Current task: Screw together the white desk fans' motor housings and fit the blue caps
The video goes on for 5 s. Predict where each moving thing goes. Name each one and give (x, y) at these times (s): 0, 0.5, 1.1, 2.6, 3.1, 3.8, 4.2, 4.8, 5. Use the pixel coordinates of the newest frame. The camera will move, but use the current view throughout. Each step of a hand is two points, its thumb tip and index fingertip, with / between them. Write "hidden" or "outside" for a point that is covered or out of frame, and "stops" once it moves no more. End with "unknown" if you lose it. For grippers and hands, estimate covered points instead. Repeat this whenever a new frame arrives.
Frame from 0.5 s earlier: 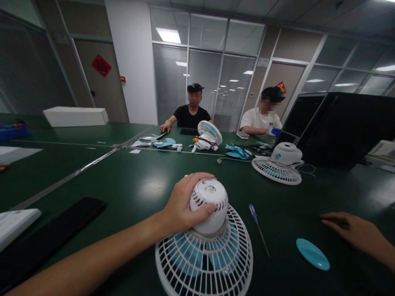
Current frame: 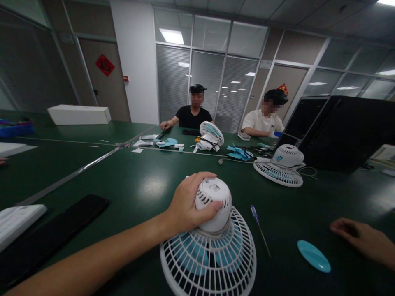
blue-handled screwdriver: (259, 228) (259, 228) (259, 228) (265, 229) (240, 155) (234, 146) (227, 150) stops
left hand: (220, 203)/(216, 179) (224, 206)/(218, 180) (225, 207)/(214, 174) (225, 208)/(218, 181) (223, 207)/(217, 181) (224, 209)/(217, 181) stops
right hand: (332, 223)/(334, 231) (279, 180)/(281, 178) (212, 178)/(210, 172) (248, 201)/(258, 213) (240, 135)/(236, 139) (232, 141)/(228, 128) (225, 145)/(220, 133) (216, 149)/(225, 127) (221, 146)/(220, 126)

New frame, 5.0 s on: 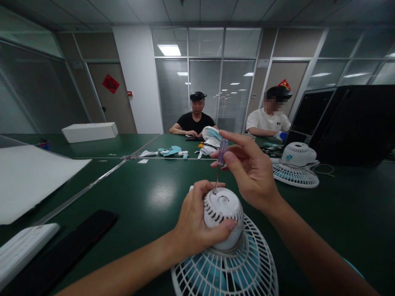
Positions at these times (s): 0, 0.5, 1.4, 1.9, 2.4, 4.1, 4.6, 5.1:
blue-handled screwdriver: (220, 164) (224, 166) (227, 167) (227, 168) (223, 167) hidden (297, 251) (297, 251)
round blue cap: (353, 266) (353, 266) (353, 266) (353, 266) (353, 266) (353, 266) (353, 266) (345, 271)
left hand: (233, 221)/(217, 189) (230, 219)/(217, 196) (232, 221)/(217, 198) (231, 220)/(216, 196) (230, 218)/(221, 192) (212, 193)/(227, 196) (213, 191)/(228, 195) (213, 190)/(228, 195)
right hand: (221, 155)/(218, 134) (228, 152)/(223, 139) (221, 158)/(222, 142) (225, 155)/(224, 139) (226, 156)/(218, 139) unknown

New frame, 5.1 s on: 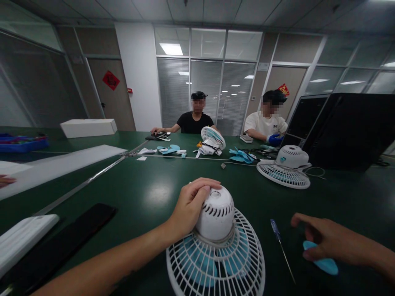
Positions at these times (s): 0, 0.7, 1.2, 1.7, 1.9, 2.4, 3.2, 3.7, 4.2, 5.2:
round blue cap: (321, 257) (263, 169) (210, 181) (210, 178) (221, 187) (224, 188) (222, 189) (225, 186) (244, 187) (235, 191)
left hand: (208, 185)/(222, 190) (208, 180)/(212, 166) (211, 184)/(221, 181) (208, 173)/(212, 165) (213, 181)/(219, 174) (219, 190)/(220, 187) (217, 187)/(223, 183) (219, 188)/(224, 188) (225, 192)/(228, 190) (221, 193)/(217, 194)
right hand: (304, 244)/(290, 228) (270, 164)/(262, 165) (216, 204)/(222, 173) (203, 219)/(212, 185) (203, 217)/(210, 187) (203, 217)/(213, 186) (202, 218)/(219, 182) (202, 221)/(218, 181) (204, 229)/(221, 184) (203, 228)/(220, 185)

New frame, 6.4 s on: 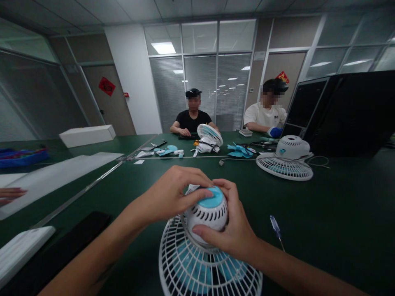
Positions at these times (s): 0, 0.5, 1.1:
left hand: (214, 192)/(219, 195) (216, 194)/(215, 196) (214, 191)/(208, 196)

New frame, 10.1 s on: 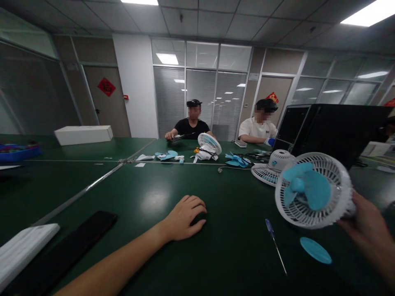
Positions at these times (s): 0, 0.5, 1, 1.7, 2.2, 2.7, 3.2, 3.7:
white desk fan with blue blades: hidden (317, 200) (290, 229) (217, 233) stops
left hand: (204, 223)/(207, 216) (205, 224)/(208, 217) (199, 206)/(201, 199) stops

